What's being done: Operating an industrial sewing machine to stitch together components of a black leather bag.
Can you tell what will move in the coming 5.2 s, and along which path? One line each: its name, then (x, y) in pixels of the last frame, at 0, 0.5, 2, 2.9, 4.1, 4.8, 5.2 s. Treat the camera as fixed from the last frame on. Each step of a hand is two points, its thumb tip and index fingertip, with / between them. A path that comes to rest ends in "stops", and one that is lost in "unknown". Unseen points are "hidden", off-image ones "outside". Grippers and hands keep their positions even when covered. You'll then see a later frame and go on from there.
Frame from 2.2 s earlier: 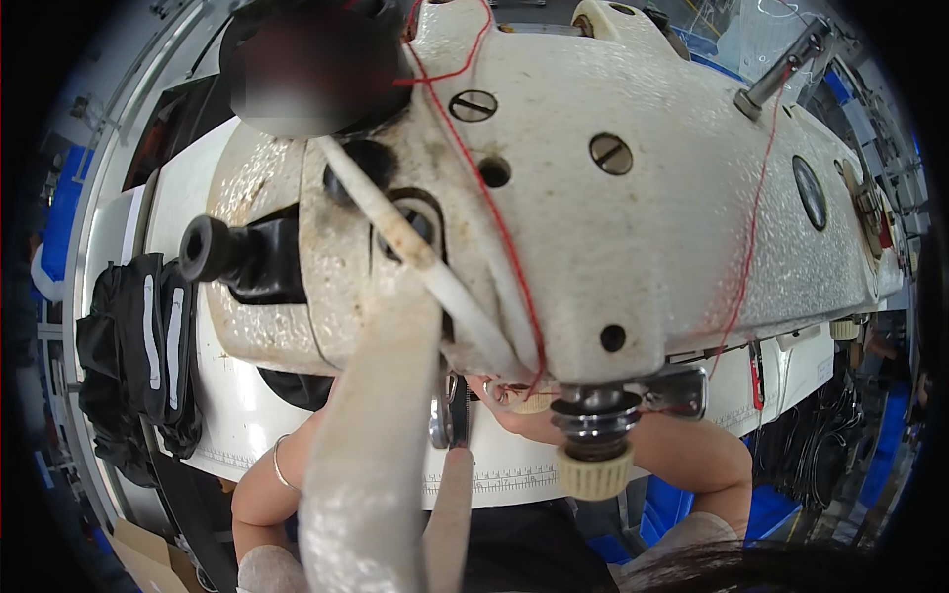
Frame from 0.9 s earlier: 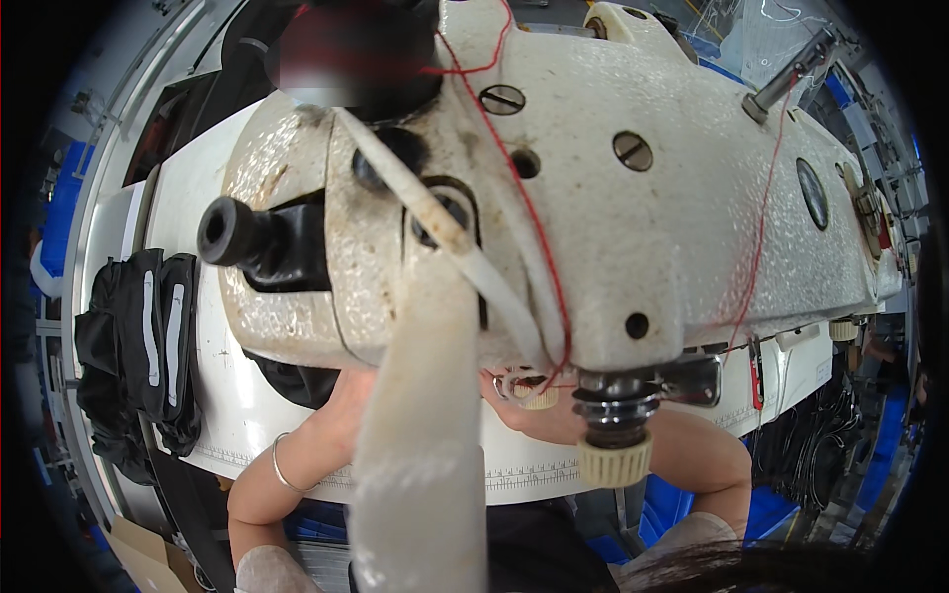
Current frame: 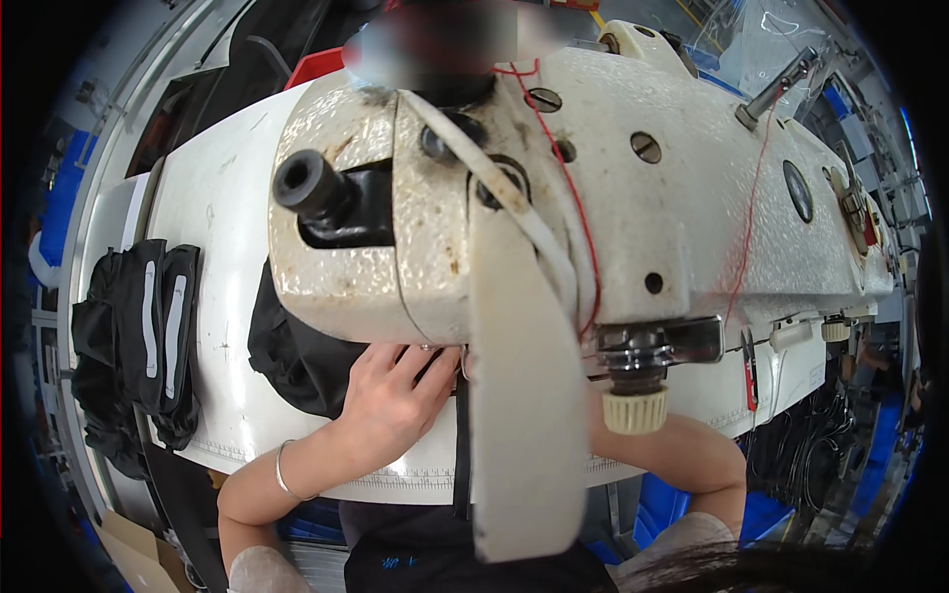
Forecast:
black bag piece with grey stripe: (308, 356) (314, 338) (307, 336) (299, 327) (317, 310) stops
black zipper strip: (463, 452) (468, 446) (462, 428) (465, 421) stops
left hand: (441, 385)/(455, 356) (429, 389)/(455, 353) (425, 373)/(455, 345) (427, 356)/(449, 336) (409, 330)/(418, 318) (409, 336)/(420, 318) (430, 336)/(425, 312)
right hand: (495, 398)/(475, 364) (505, 407)/(489, 386) (494, 388)/(475, 358) (495, 368)/(486, 337) (490, 383)/(479, 367) (488, 373)/(474, 356) (499, 384)/(482, 360)

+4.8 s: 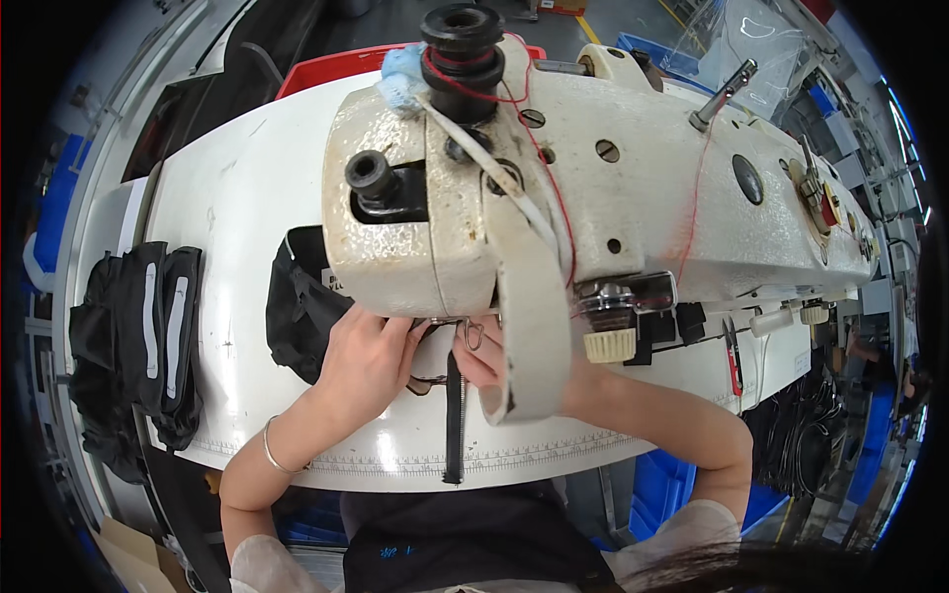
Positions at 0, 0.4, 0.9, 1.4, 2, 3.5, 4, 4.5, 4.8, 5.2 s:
black bag piece with grey stripe: (319, 308) (316, 305) (322, 326) (325, 318) (327, 319) (329, 306) (331, 315) (304, 342) (320, 382) (324, 388)
black zipper strip: (454, 408) (459, 408) (458, 422) (458, 425) (460, 423) (432, 408) (437, 422) (454, 412) (459, 428) (460, 429)
left hand: (408, 329)/(418, 311) (429, 327)/(424, 304) (434, 355)/(443, 341) (419, 290)/(421, 283) (431, 351)/(441, 319) (384, 262)/(403, 243) (427, 365)/(434, 346) (413, 355)/(436, 326) (428, 394)/(452, 367) (430, 387)/(456, 361)
right hand: (482, 363)/(469, 347) (493, 374)/(476, 351) (495, 379)/(471, 345) (496, 378)/(472, 347) (492, 378)/(476, 352) (483, 352)/(467, 337) (482, 389)/(466, 370) (491, 382)/(477, 367) (492, 401)/(479, 385) (484, 394)/(484, 381)

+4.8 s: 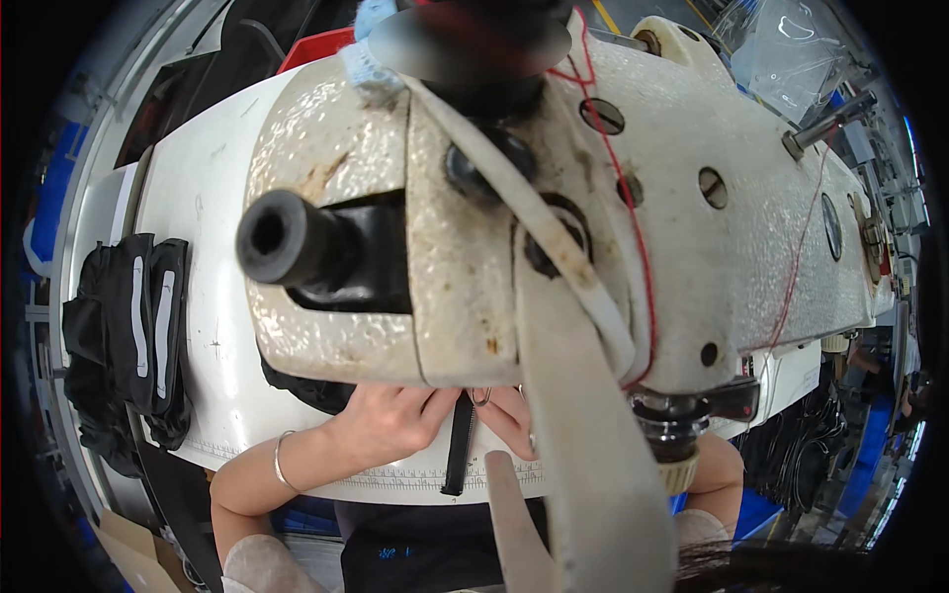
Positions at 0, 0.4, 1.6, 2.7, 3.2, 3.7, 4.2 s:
black bag piece with grey stripe: (311, 390) (315, 397) (401, 394) (404, 388) (406, 386) (345, 374) hidden
black zipper strip: (460, 440) (461, 442) (472, 399) (469, 386) (472, 382) hidden hidden
left hand: (427, 404)/(454, 377) (429, 396)/(458, 370) (430, 502)/(445, 487) (450, 485)/(463, 466) (446, 484)/(467, 463) (440, 400)/(462, 374) (423, 379)/(451, 357)
right hand: (496, 411)/(482, 395) (488, 405)/(488, 392) (500, 479)/(482, 469) (513, 488)/(497, 465) (517, 488)/(499, 466) (507, 403)/(496, 387) (503, 383)/(497, 371)

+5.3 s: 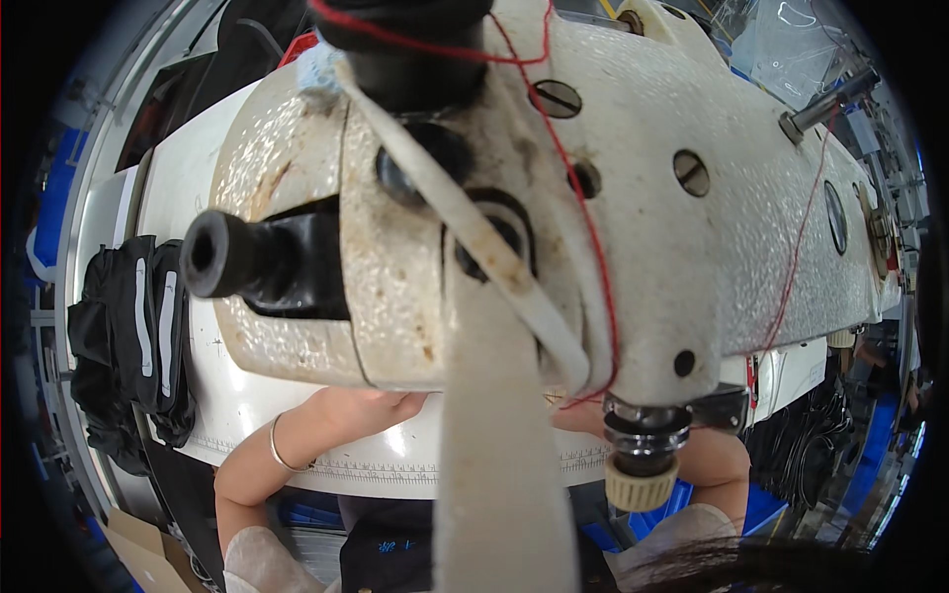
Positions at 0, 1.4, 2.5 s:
left hand: (421, 381)/(444, 353) (428, 377)/(457, 359) (423, 359)/(435, 343)
right hand: (499, 380)/(491, 363) (511, 359)/(501, 333) (497, 371)/(488, 342)

